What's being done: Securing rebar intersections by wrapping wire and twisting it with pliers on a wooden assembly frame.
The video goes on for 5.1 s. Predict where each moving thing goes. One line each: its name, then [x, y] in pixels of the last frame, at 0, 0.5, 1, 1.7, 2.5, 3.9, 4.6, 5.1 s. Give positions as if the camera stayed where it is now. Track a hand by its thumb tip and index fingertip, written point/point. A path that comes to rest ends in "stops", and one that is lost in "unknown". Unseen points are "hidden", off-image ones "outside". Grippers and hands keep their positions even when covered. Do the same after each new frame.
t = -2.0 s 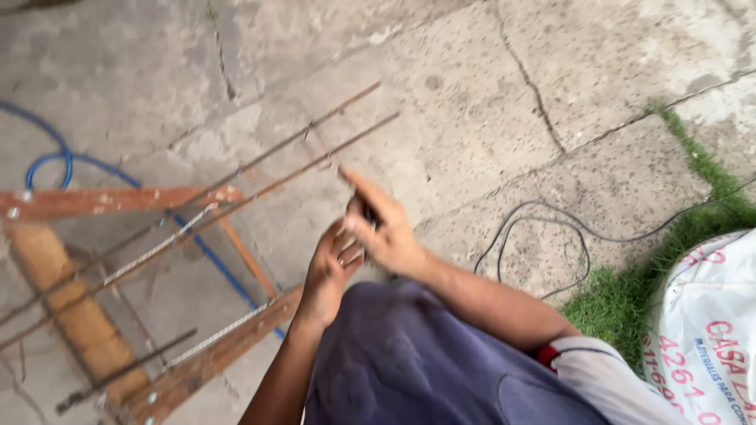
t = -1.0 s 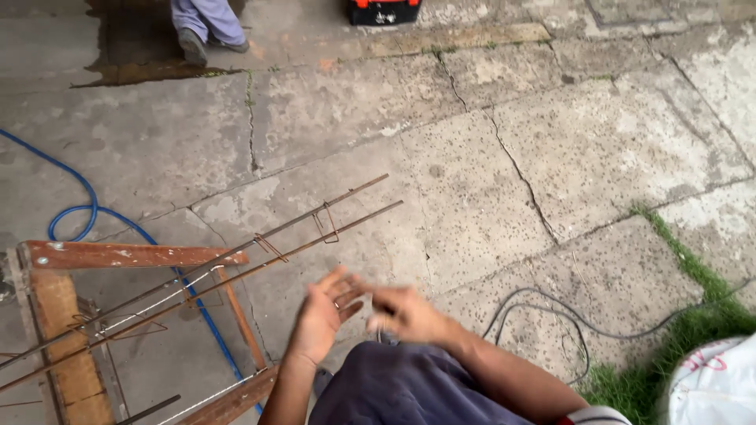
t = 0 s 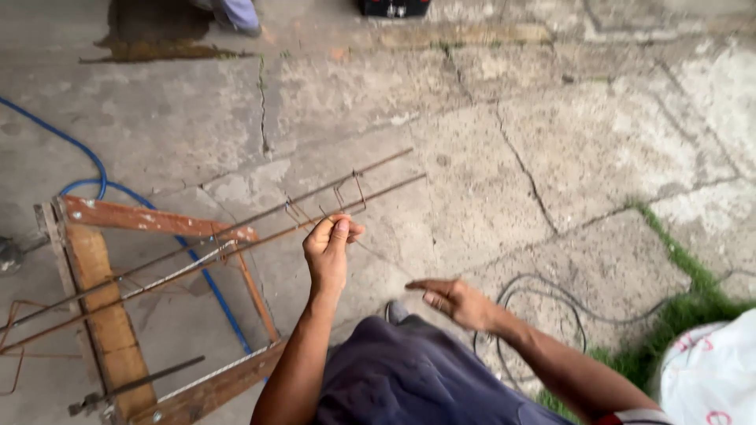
small coil of tie wire: [437, 307] [499, 225] [493, 180] [477, 300] [409, 273] [389, 217] [379, 211] [383, 206]
left hand: [343, 222]/[348, 219] [368, 238]/[363, 228] [356, 253]/[355, 246] [348, 218]/[348, 204] [361, 225]/[362, 220] [378, 213]/[363, 213] [371, 207]/[364, 211] [373, 210]/[363, 198]
right hand: [424, 294]/[406, 284] [497, 159]/[486, 149] [493, 103]/[477, 99] [444, 280]/[430, 272] [416, 270]/[403, 273] [391, 224]/[390, 224] [373, 216]/[370, 212] [369, 213]/[369, 210]

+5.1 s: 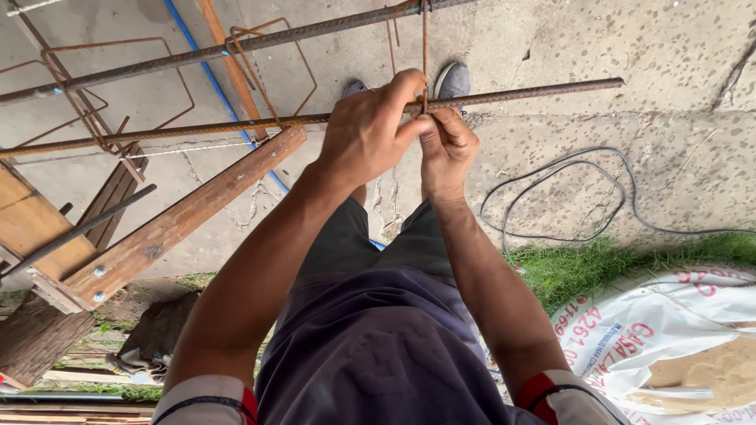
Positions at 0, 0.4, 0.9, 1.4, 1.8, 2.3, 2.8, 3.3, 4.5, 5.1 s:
small coil of tie wire: [455, 118] [451, 120] [454, 128] [452, 126] [447, 126] [454, 125] [471, 128] [472, 126] [480, 123] [486, 111]
left hand: [429, 116]/[418, 82] [424, 109]/[427, 93] [418, 116]/[428, 96] [415, 112]/[430, 95] [422, 110]/[431, 91] [442, 114]/[433, 112] [406, 124]/[407, 99] [423, 132]/[423, 86] [413, 80]/[423, 37] [415, 101]/[402, 40]
right hand: [418, 119]/[422, 107] [420, 116]/[422, 114] [422, 118]/[422, 128] [426, 119]/[422, 122] [428, 115]/[425, 116] [432, 112]/[427, 114] [427, 111]/[430, 116] [432, 110]/[433, 120] [426, 104]/[435, 114] [429, 102]/[433, 109]

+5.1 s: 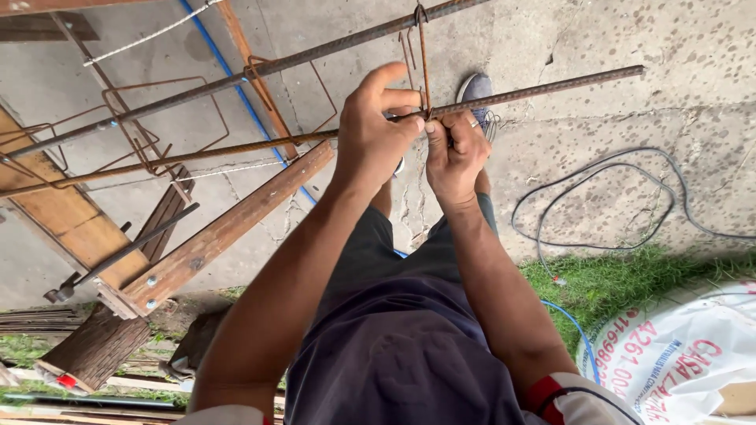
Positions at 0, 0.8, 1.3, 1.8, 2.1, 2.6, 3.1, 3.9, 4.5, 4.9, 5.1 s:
small coil of tie wire: [487, 125] [478, 132] [486, 141] [490, 156] [487, 166] [450, 163] [375, 153] hidden hidden [368, 169] [368, 169]
long steel end-cutting pliers: [124, 251] [124, 251] [124, 251] [124, 251] [124, 251] [124, 251] [124, 251] [124, 251] [124, 251] [125, 246] [101, 243]
left hand: [416, 120]/[402, 66] [411, 135]/[429, 131] [433, 118]/[437, 121] [431, 137]/[450, 111] [437, 131]/[433, 129] [442, 129]/[442, 130] [440, 127]/[433, 136] [448, 121]/[445, 110] [130, 241]/[92, 270] [102, 241]/[91, 257] [62, 275]/[60, 258]
right hand: [432, 120]/[437, 127] [432, 117]/[434, 128] [433, 122]/[436, 126] [434, 125]/[438, 130] [432, 138]/[442, 145] [441, 176]/[433, 158] [354, 203]/[412, 140] [476, 174]/[482, 158] [481, 215]/[485, 192] [434, 289]/[446, 260] [448, 298]/[467, 265]

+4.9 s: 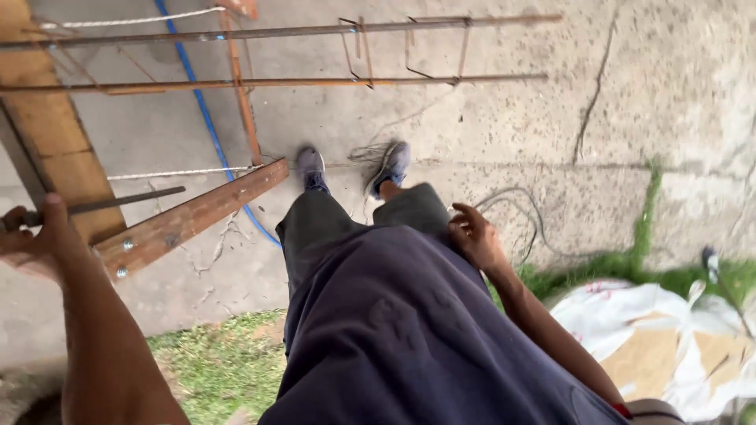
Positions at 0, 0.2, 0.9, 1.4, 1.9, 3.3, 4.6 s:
small coil of tie wire: [372, 153] [372, 153] [372, 153] [372, 153] hidden [398, 187] [447, 175]
long steel end-cutting pliers: [92, 207] [50, 204] [500, 253] [504, 181] [483, 194] [455, 163] [440, 164]
left hand: [51, 201]/[31, 219] outside [545, 245]/[509, 239] [577, 184]/[555, 156] [432, 102]/[426, 86] [436, 101]/[436, 87] [459, 94]/[449, 115]
right hand: [451, 225]/[453, 207] [467, 224]/[472, 205] [469, 269]/[477, 235] [471, 216]/[475, 197] [472, 184]/[462, 183] [448, 163]/[445, 162] [432, 158]/[433, 154]

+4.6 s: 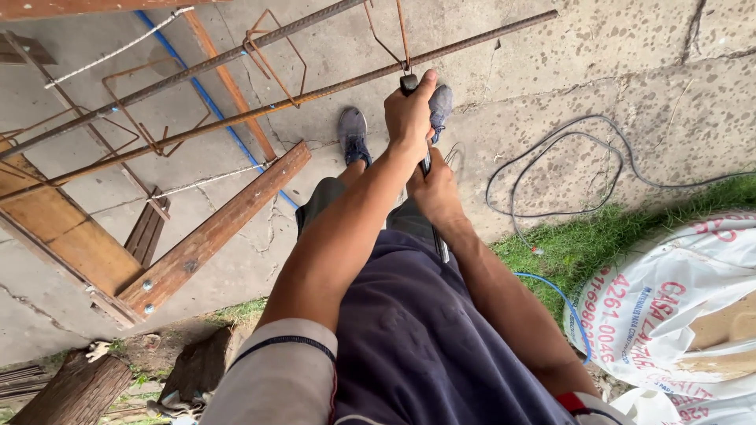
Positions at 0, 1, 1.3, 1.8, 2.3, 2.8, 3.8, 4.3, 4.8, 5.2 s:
small coil of tie wire: [449, 163] [446, 167] [445, 168] [397, 208] [400, 226] [455, 173] [445, 202] [409, 207] [474, 203] [429, 264]
long steel end-cutting pliers: [425, 165] [412, 154] [425, 166] [426, 144] [428, 158] [426, 147] [440, 161] [442, 160] [432, 172] [426, 191]
left hand: [433, 76]/[430, 100] [446, 86]/[424, 102] [445, 94]/[430, 110] [459, 101]/[440, 107] [450, 95]/[439, 126] [458, 100]/[435, 116] [455, 94]/[446, 115] [465, 98]/[448, 114] [443, 95]/[452, 121] [441, 188]/[432, 148]
right hand: [411, 163]/[417, 152] [402, 205]/[410, 208] [420, 214]/[408, 213] [419, 197]/[434, 203] [460, 233]/[437, 248] [417, 207]/[432, 215] [427, 245]/[437, 231] [451, 226]/[449, 232] [425, 244]/[413, 228] [409, 274]/[424, 261]

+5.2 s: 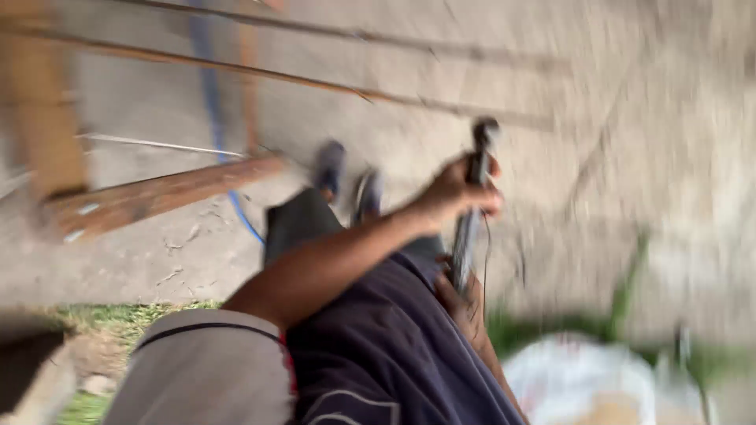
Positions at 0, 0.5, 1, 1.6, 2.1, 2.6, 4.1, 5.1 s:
small coil of tie wire: [482, 254] [339, 357] outside outside outside outside hidden outside
long steel end-cutting pliers: [471, 207] [332, 214] [252, 280] outside outside outside stops
left hand: [504, 200]/[500, 172] [345, 358]/[362, 312] outside outside outside outside outside outside
right hand: [437, 270]/[441, 268] [398, 240]/[395, 218] [297, 274]/[311, 266] outside [51, 170]/[24, 137] outside outside outside

